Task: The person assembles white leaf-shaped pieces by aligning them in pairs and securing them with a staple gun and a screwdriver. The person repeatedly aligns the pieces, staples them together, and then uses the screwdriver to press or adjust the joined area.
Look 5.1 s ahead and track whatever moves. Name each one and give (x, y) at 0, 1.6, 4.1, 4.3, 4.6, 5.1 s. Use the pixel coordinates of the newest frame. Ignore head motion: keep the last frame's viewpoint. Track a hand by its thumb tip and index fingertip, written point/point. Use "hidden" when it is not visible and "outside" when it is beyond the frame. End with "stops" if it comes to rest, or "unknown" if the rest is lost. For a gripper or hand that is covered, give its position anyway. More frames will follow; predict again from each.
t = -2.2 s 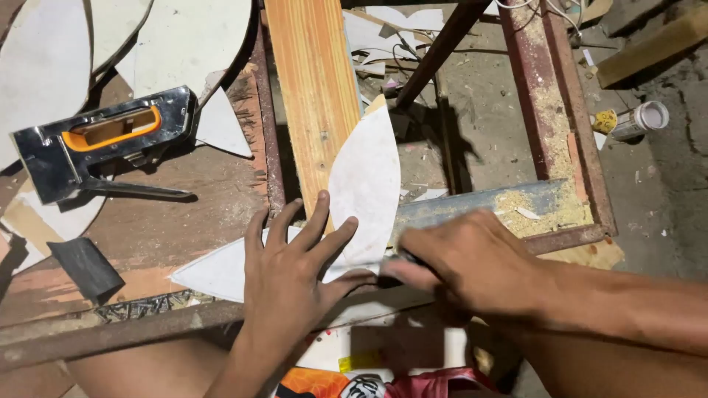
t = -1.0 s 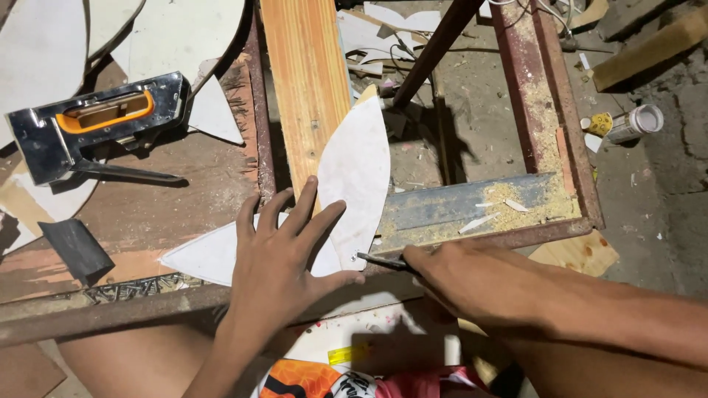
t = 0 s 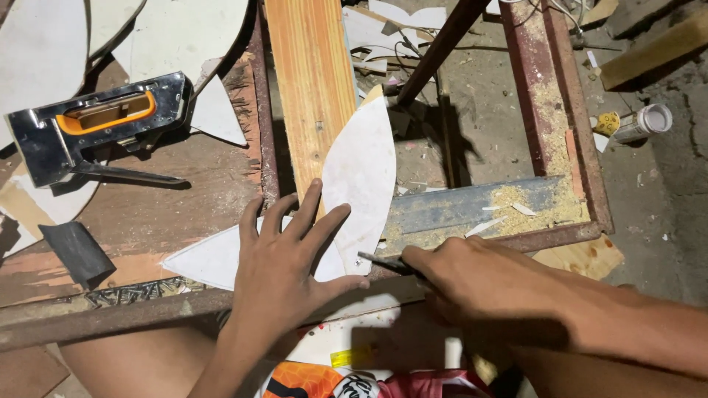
black-handled screwdriver: (398, 265) (432, 269) (435, 295) (434, 295) (434, 297) (425, 289)
joined pair of white leaves: (321, 219) (322, 220) hidden outside outside outside
left hand: (369, 282)/(344, 209) (137, 359)/(158, 337) unknown
right hand: (445, 282)/(429, 292) (471, 278)/(468, 273) (454, 337)/(459, 318) (453, 339)/(452, 310) (453, 336)/(461, 314) (448, 344)/(457, 316)

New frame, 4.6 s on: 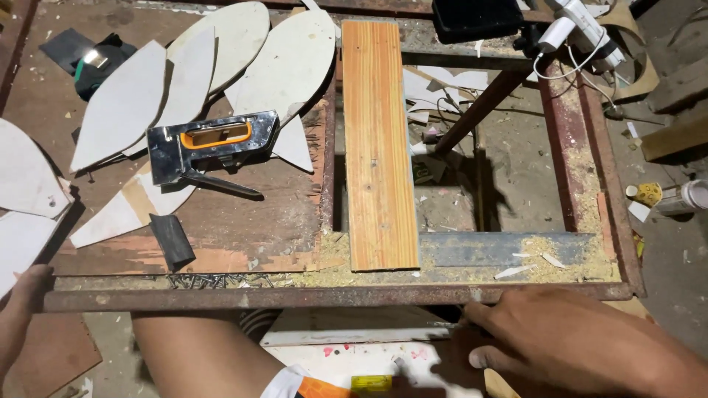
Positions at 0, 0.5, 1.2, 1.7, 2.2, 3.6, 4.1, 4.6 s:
black-handled screwdriver: (460, 321) (453, 311) (442, 296) (465, 268) (461, 269) (451, 278) (443, 259) (423, 228)
joined pair of white leaves: (27, 205) (55, 185) stops
white leaf-shaped piece: (120, 105) (126, 99) (227, 144) (343, 250) (328, 246) (322, 239) stops
wide cream oval leaf piece: (288, 64) (288, 64) (288, 64) (288, 64) (288, 64) (266, 51) stops
left hand: (45, 264)/(57, 270) (125, 158)/(87, 138) (162, 170)/(146, 152) (321, 212)/(311, 183) (310, 196)/(283, 158) (289, 81)/(298, 50) unknown
right hand: (475, 357)/(484, 341) (471, 364)/(480, 342) (463, 317)/(474, 313) (474, 291)/(482, 286) (469, 292)/(481, 281) (465, 298)/(476, 287) (447, 278)/(451, 272) (418, 243)/(419, 233)

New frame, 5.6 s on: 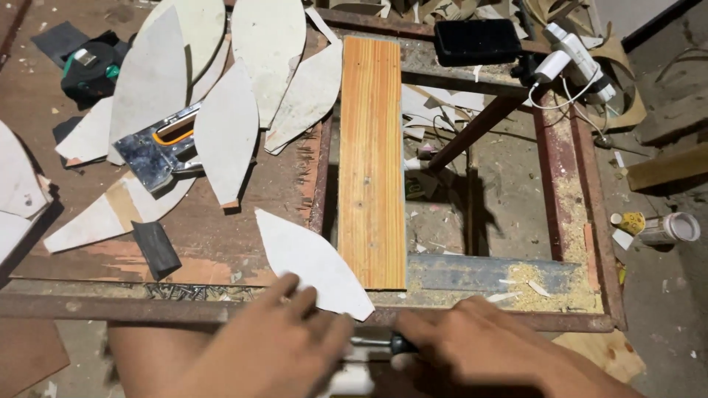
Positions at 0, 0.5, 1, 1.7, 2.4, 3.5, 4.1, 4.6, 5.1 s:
black-handled screwdriver: (396, 344) hidden hidden (417, 339) (430, 307) (424, 350) (501, 284) (524, 298) (504, 291)
large white leaf-shaped piece: (149, 83) (149, 83) (149, 83) (149, 83) (149, 83) (149, 83) (149, 83) (149, 83) (48, 46)
right hand: (407, 365)/(401, 345) (451, 348)/(457, 360) (466, 391)/(412, 387) (447, 321)/(411, 325) (425, 335)/(439, 309) (420, 310)/(424, 375) (506, 284)/(503, 286) (541, 298)/(532, 288) (507, 292)/(509, 292)

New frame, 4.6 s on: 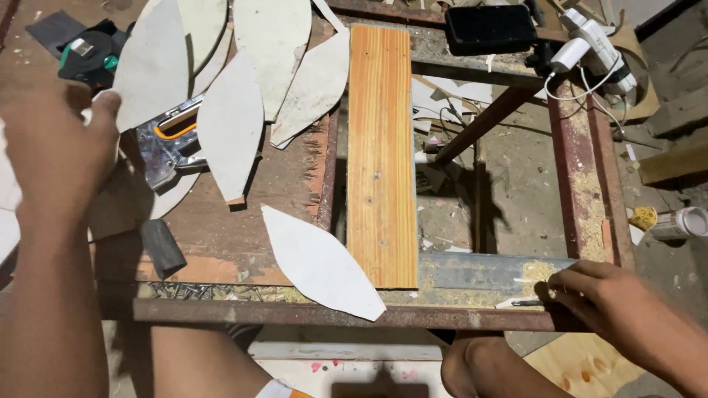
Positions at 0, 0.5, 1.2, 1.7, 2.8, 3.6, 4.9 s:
black-handled screwdriver: (542, 301) (522, 295) (498, 289) (585, 302) stops
white leaf piece with orange tip: (231, 126) (231, 126) (231, 126) (369, 149) (441, 254) (444, 252) (222, 180)
slim white leaf-shaped piece: (313, 86) (313, 86) (313, 86) (313, 86) (313, 86) (240, 55) (433, 246)
large white leaf-shaped piece: (150, 64) (49, 39) (150, 62) (158, 72) stops
left hand: (111, 93)/(95, 102) (22, 75)/(27, 91) (202, 124)/(175, 148) (329, 204)/(326, 207) (314, 200)/(310, 186) (199, 72)/(217, 83) (330, 269)/(275, 257)
right hand: (560, 301)/(550, 290) (525, 295)/(527, 295) (500, 286)/(504, 287) (454, 285)/(431, 248) (441, 247)/(445, 270) (443, 247)/(457, 270) (437, 262)/(425, 255)

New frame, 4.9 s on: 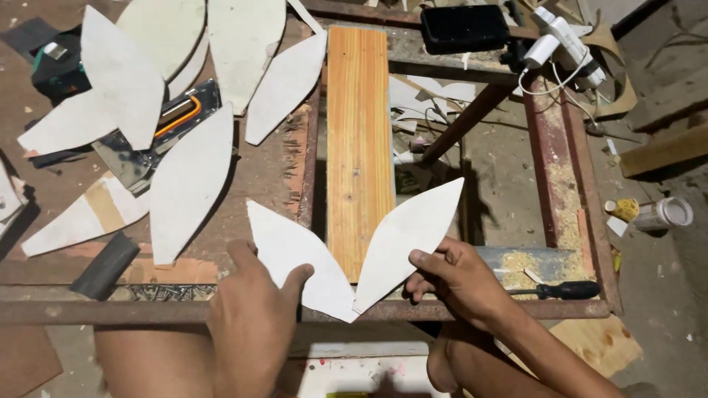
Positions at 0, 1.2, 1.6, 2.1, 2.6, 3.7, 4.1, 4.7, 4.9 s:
white leaf-shaped piece: (299, 261) (361, 246) (355, 252) (353, 263) (349, 250) (324, 212) (280, 207) (305, 214) (305, 213)
slim white leaf-shaped piece: (406, 241) (386, 254) (381, 260) (380, 262) (376, 245) (391, 216) (398, 216) stops
left hand: (306, 268)/(252, 259) (355, 245)/(376, 230) (349, 249)/(380, 266) (358, 246)/(386, 251) (344, 245)/(351, 274) (306, 242)/(311, 242) (254, 236)/(256, 230) (295, 240)/(282, 226) (294, 240)/(282, 226)
right hand: (412, 257)/(402, 251) (396, 274)/(380, 257) (395, 282)/(372, 257) (394, 287)/(373, 260) (401, 262)/(392, 257) (407, 235)/(419, 202) (413, 231)/(419, 205) (415, 226)/(419, 218) (413, 228)/(426, 228)

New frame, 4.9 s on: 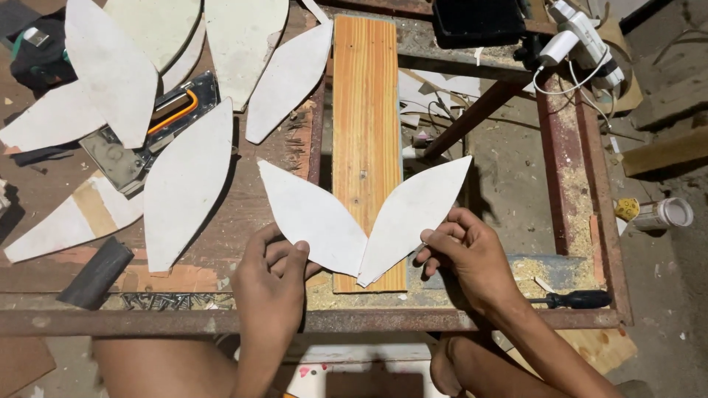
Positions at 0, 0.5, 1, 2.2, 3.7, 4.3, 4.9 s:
white leaf-shaped piece: (313, 219) (313, 219) (321, 220) (321, 222) (325, 250) (318, 245) (305, 234)
slim white leaf-shaped piece: (413, 218) (412, 218) (415, 211) (415, 218) (411, 237) stops
left hand: (300, 246)/(287, 230) (302, 246)/(287, 224) (300, 244)/(287, 218) (300, 240)/(282, 217) (305, 269)/(289, 266) (364, 289)/(359, 285) (372, 297)/(365, 268)
right hand: (424, 234)/(437, 233) (423, 235)/(434, 232) (423, 234)/(435, 230) (424, 238)/(434, 238) (423, 257)/(432, 251) (423, 258)/(437, 256) (422, 258)/(440, 254)

